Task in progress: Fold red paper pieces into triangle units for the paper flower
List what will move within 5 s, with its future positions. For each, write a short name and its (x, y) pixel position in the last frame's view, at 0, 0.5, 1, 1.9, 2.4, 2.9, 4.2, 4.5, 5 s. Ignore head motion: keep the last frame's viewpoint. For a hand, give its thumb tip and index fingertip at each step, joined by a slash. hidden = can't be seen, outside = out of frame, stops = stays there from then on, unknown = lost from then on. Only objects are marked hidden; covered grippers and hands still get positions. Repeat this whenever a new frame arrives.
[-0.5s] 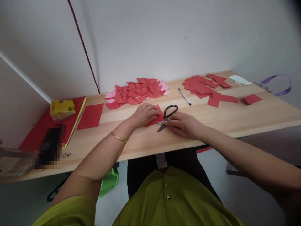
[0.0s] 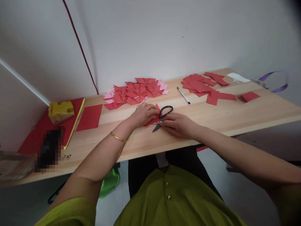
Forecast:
black-handled scissors: (162, 121) (164, 121) (162, 121) (174, 112) (182, 109) (182, 109) (195, 90) (199, 91) (199, 91)
red paper strip: hidden hidden hidden hidden (147, 120) (166, 97) hidden hidden hidden
left hand: (155, 117)/(159, 115) (151, 120)/(154, 116) (151, 121)/(154, 118) (149, 118)/(154, 116) (148, 112)/(154, 109) (148, 113)/(154, 110) (158, 131)/(161, 115) (151, 113)/(153, 108) (149, 108)/(150, 110)
right hand: (166, 128)/(161, 127) (168, 127)/(163, 126) (165, 129)/(160, 127) (178, 119)/(173, 118) (156, 119)/(155, 117) (175, 98)/(175, 101) (192, 92)/(190, 92) (155, 109)/(151, 106) (153, 107)/(154, 107)

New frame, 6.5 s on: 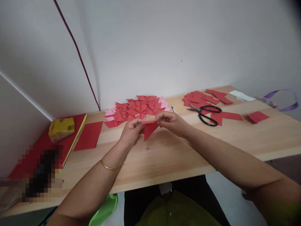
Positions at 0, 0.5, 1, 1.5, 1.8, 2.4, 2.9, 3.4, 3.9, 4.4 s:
red paper triangle: (150, 129) (149, 127) (153, 126) (154, 122) (154, 122) (153, 123) (153, 123) (154, 123) stops
left hand: (147, 124)/(145, 124) (145, 120)/(146, 125) (153, 130)/(149, 131) (152, 128)/(149, 124) (150, 127)/(148, 123) (149, 126)/(147, 122) (149, 125)/(147, 122) (148, 125)/(146, 123) (149, 125)/(145, 125) (150, 126)/(146, 127)

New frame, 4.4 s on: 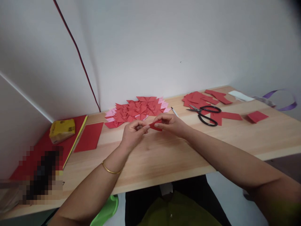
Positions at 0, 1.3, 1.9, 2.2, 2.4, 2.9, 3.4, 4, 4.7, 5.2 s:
red paper triangle: (155, 126) (156, 127) (156, 126) (156, 126) (156, 125) (156, 124) (156, 125) (157, 130) (157, 133) (156, 133)
left hand: (150, 127)/(147, 128) (149, 127)/(145, 128) (147, 123)/(148, 125) (141, 118)/(145, 127) (146, 121)/(146, 132) (151, 128)/(149, 131) (148, 127)/(148, 129) (150, 128)/(149, 131) (155, 130)/(153, 131) (153, 129)/(151, 131)
right hand: (155, 126)/(155, 125) (157, 121)/(155, 124) (159, 121)/(157, 124) (159, 120)/(158, 123) (159, 120)/(158, 123) (159, 119)/(156, 121) (158, 120)/(156, 122) (155, 127)/(158, 128) (156, 127)/(157, 129) (154, 129)/(157, 132)

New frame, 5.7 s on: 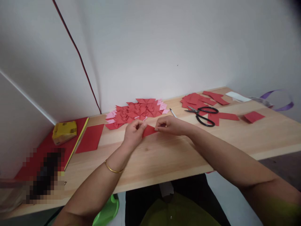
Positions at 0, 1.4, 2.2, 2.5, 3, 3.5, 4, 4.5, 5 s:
red paper triangle: (149, 131) (148, 126) (146, 124) (146, 130) (147, 122) (147, 123) (146, 125) (150, 131) (143, 124)
left hand: (146, 124)/(145, 128) (150, 128)/(149, 125) (141, 121)/(139, 123) (147, 126)/(147, 125) (148, 127)/(146, 126) (145, 123)/(143, 125) (145, 123)/(143, 125) (157, 133)/(157, 133) (145, 124)/(141, 125)
right hand: (157, 130)/(161, 132) (155, 125)/(157, 125) (156, 124)/(157, 129) (155, 128)/(151, 120) (156, 123)/(158, 124) (155, 126)/(159, 127) (154, 127)/(155, 127) (150, 131)/(149, 130) (155, 124)/(156, 122)

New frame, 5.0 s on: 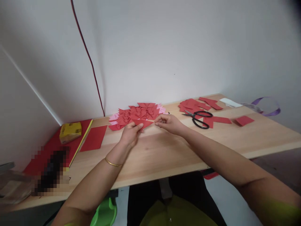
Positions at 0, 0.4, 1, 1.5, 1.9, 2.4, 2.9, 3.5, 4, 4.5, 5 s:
red paper triangle: (143, 124) (147, 121) (148, 122) (148, 122) (148, 122) (151, 125) (152, 128) (150, 124) (149, 123) (148, 123) (151, 124)
left hand: (146, 124)/(142, 125) (151, 121)/(148, 122) (152, 126)/(151, 127) (151, 126)/(147, 129) (150, 125)/(147, 127) (148, 124)/(145, 128) (147, 124)/(146, 125) (153, 128)/(149, 132) (152, 127)/(149, 129) (150, 127)/(147, 130) (152, 128)/(149, 132)
right hand: (155, 124)/(156, 123) (151, 122)/(154, 123) (153, 126)/(153, 126) (154, 123)/(154, 127) (154, 121)/(155, 125) (154, 128)/(156, 129) (154, 128)/(154, 130) (154, 125)/(155, 126) (154, 126)/(155, 130) (155, 123)/(156, 127) (154, 128)/(156, 129)

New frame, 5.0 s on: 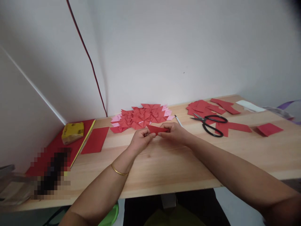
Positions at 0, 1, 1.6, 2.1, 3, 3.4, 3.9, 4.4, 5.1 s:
black-handled scissors: (207, 122) (207, 122) (207, 122) (207, 122) (207, 122) (207, 122) (206, 122) (192, 123) (162, 126)
left hand: (156, 134)/(153, 137) (150, 128)/(147, 131) (158, 135)/(157, 133) (154, 132)/(153, 130) (149, 128)/(144, 131) (150, 129)/(145, 130) (153, 130)/(149, 128) (152, 130)/(149, 129) (148, 126)/(147, 126)
right hand: (158, 134)/(160, 135) (159, 135)/(161, 136) (158, 132)/(160, 132) (159, 131)/(162, 132) (168, 119)/(168, 122) (162, 130)/(164, 133) (209, 124)/(207, 118) unknown

